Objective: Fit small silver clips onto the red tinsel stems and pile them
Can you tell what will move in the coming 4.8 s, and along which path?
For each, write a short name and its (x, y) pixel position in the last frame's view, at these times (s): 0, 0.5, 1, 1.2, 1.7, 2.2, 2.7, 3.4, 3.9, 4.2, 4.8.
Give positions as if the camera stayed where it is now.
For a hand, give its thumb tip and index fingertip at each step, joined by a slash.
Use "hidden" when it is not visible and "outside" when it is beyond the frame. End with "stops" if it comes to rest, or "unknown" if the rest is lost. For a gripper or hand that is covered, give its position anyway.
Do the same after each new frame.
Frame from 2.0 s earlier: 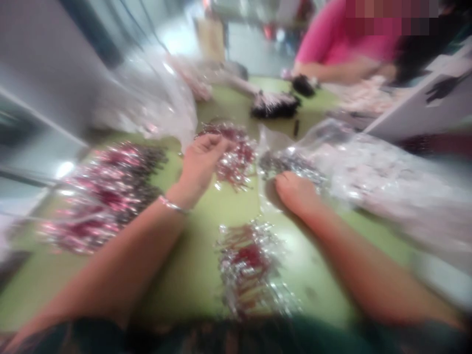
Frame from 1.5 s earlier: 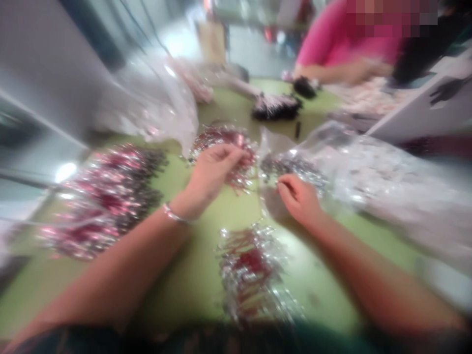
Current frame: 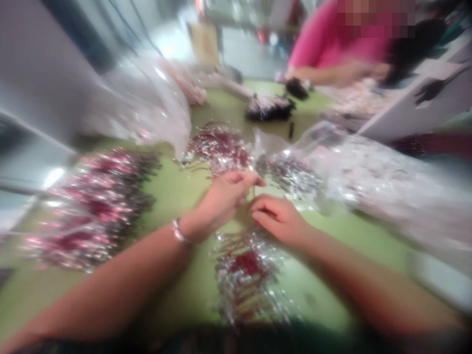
red tinsel stem: (254, 192) (258, 192) (258, 199) (259, 206) (246, 224) hidden hidden hidden hidden hidden hidden
small silver clip: (254, 205) (268, 189) (264, 197) (263, 205) hidden hidden hidden hidden hidden hidden hidden
red tinsel stem: hidden hidden hidden hidden hidden (253, 185) (257, 189) (246, 207) hidden hidden hidden
small silver clip: hidden hidden hidden hidden hidden (272, 184) (266, 188) (258, 204) hidden hidden hidden
red tinsel stem: hidden hidden hidden hidden hidden hidden hidden hidden (249, 171) (246, 166) (259, 188)
left hand: (258, 175)/(260, 184) (258, 194)/(263, 200) (247, 201)/(257, 203) (249, 212)/(254, 211) (255, 215)/(242, 224) (254, 187)/(253, 197) (256, 192)/(254, 202) (258, 183)/(250, 191) (249, 173)/(251, 176) (245, 167)/(247, 166) (265, 192)/(263, 197)
right hand: (255, 213)/(253, 218) (273, 189)/(268, 191) (269, 198)/(269, 205) (264, 207)/(268, 217) (277, 187)/(277, 186) (273, 189)/(270, 190) (272, 191)/(264, 192) (264, 210)/(264, 218) (275, 185)/(280, 185) (271, 187)/(270, 189) (272, 186)/(270, 187)

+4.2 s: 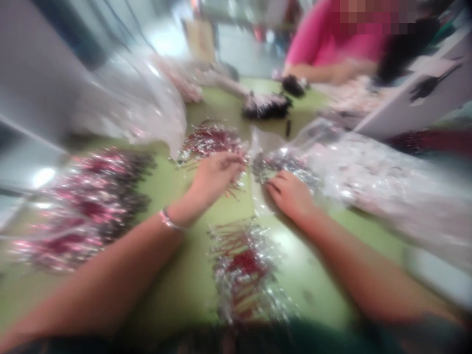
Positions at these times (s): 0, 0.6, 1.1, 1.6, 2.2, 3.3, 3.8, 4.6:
red tinsel stem: (243, 164) (257, 187) (256, 190) (255, 196) hidden hidden hidden hidden
small silver clip: hidden (267, 185) (264, 189) (261, 196) hidden hidden hidden hidden
red tinsel stem: hidden hidden hidden hidden (239, 172) (253, 186) (252, 202) hidden
small silver clip: hidden hidden hidden hidden hidden (262, 185) (258, 202) hidden
left hand: (242, 166)/(244, 164) (263, 190)/(261, 195) (261, 192)/(258, 204) (254, 193)/(253, 199) (237, 171)/(235, 183) (252, 189)/(254, 193) (249, 203)/(252, 204) (246, 189)/(241, 196)
right hand: (269, 185)/(267, 187) (270, 184)/(268, 185) (267, 187)/(268, 192) (264, 194)/(266, 203) (271, 183)/(267, 181) (266, 187)/(262, 187) (261, 201)/(265, 211) (272, 189)/(273, 192)

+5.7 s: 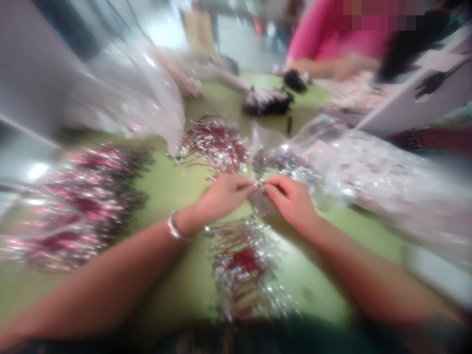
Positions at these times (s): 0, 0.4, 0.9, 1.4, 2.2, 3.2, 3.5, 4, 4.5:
red tinsel stem: (253, 185) (254, 187) (252, 200) hidden hidden hidden hidden hidden hidden
small silver clip: (263, 184) (262, 185) (258, 200) hidden hidden hidden hidden hidden hidden
red tinsel stem: hidden hidden hidden (242, 185) (240, 167) (255, 194) (253, 198) hidden hidden
small silver clip: hidden hidden hidden hidden (271, 174) (263, 193) (259, 198) hidden hidden
left hand: (255, 188)/(253, 197) (256, 190)/(254, 199) (252, 200)/(250, 201) (238, 191)/(236, 196) (238, 167)/(241, 172) (252, 194)/(254, 197) (253, 191)/(250, 196) (247, 187)/(243, 193) (248, 178)/(248, 183)
right hand: (267, 186)/(261, 189) (266, 188)/(262, 194) (261, 201)/(266, 214) (280, 180)/(279, 187) (274, 181)/(268, 174) (264, 195)/(262, 202) (262, 203)/(267, 215) (270, 179)/(268, 181) (269, 183)/(266, 185)

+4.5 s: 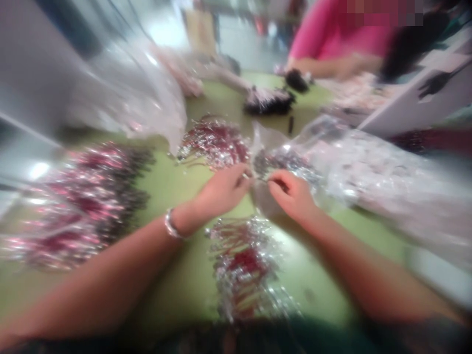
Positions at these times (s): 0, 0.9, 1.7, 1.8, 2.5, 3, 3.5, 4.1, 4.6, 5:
red tinsel stem: (251, 176) (257, 193) hidden hidden hidden hidden hidden hidden hidden hidden
small silver clip: (267, 180) (264, 193) hidden hidden hidden hidden hidden hidden hidden hidden
red tinsel stem: hidden hidden (243, 178) (243, 178) (256, 183) (258, 196) (247, 216) hidden hidden hidden
small silver clip: hidden hidden hidden hidden (266, 183) (265, 195) (258, 212) hidden hidden hidden
red tinsel stem: hidden hidden hidden hidden hidden hidden hidden (234, 156) (254, 183) (257, 191)
left hand: (249, 178)/(249, 183) (248, 194)/(256, 196) (242, 184)/(243, 183) (243, 183)/(242, 185) (257, 186)/(255, 193) (253, 200)/(255, 203) (244, 185)/(247, 181) (237, 160)/(237, 164) (257, 188)/(258, 189) (256, 191)/(256, 196)
right hand: (271, 183)/(268, 185) (267, 196)/(269, 204) (287, 185)/(286, 186) (286, 188)/(286, 189) (272, 185)/(268, 187) (266, 197)/(271, 207) (261, 204)/(270, 216) (280, 184)/(280, 189) (271, 187)/(268, 189) (268, 193)/(271, 200)

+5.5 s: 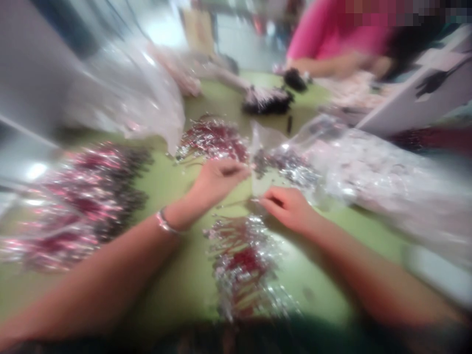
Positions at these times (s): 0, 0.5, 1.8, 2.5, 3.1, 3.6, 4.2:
red tinsel stem: hidden (244, 175) (246, 213) hidden hidden hidden hidden
small silver clip: hidden (269, 180) (257, 210) hidden hidden hidden hidden
red tinsel stem: hidden hidden hidden (234, 175) (242, 168) (254, 185) (253, 198)
small silver clip: hidden hidden hidden hidden (271, 185) (263, 185) (258, 198)
left hand: (249, 176)/(248, 182) (247, 171)/(248, 178) (239, 165)/(243, 166) (232, 179)/(232, 175) (240, 176)/(239, 179) (255, 188)/(257, 193) (252, 193)/(247, 199)
right hand: (261, 204)/(262, 212) (276, 183)/(271, 184) (262, 211)/(262, 219) (282, 189)/(283, 190) (272, 187)/(270, 191) (269, 188)/(264, 192) (262, 203)/(262, 213)

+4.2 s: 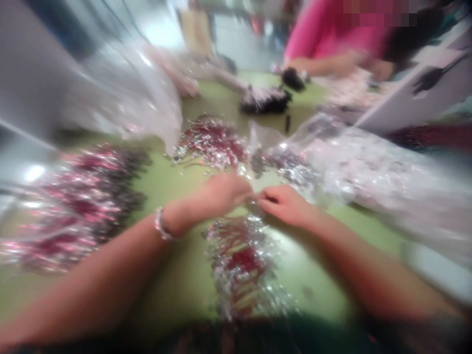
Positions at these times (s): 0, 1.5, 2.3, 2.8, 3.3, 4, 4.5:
red tinsel stem: hidden (243, 190) (249, 188) (252, 188) (251, 198) hidden hidden
small silver clip: hidden hidden (256, 187) (262, 183) (258, 196) hidden hidden
left hand: (251, 193)/(245, 198) (243, 190)/(246, 195) (248, 191)/(251, 197) (249, 193)/(253, 197) (246, 203)/(243, 206) (229, 186)/(227, 186) (242, 183)/(247, 164)
right hand: (260, 203)/(261, 212) (272, 176)/(264, 173) (260, 191)/(254, 193) (264, 187)/(259, 189) (260, 199)/(258, 206) (269, 183)/(280, 198) (280, 180)/(278, 184)

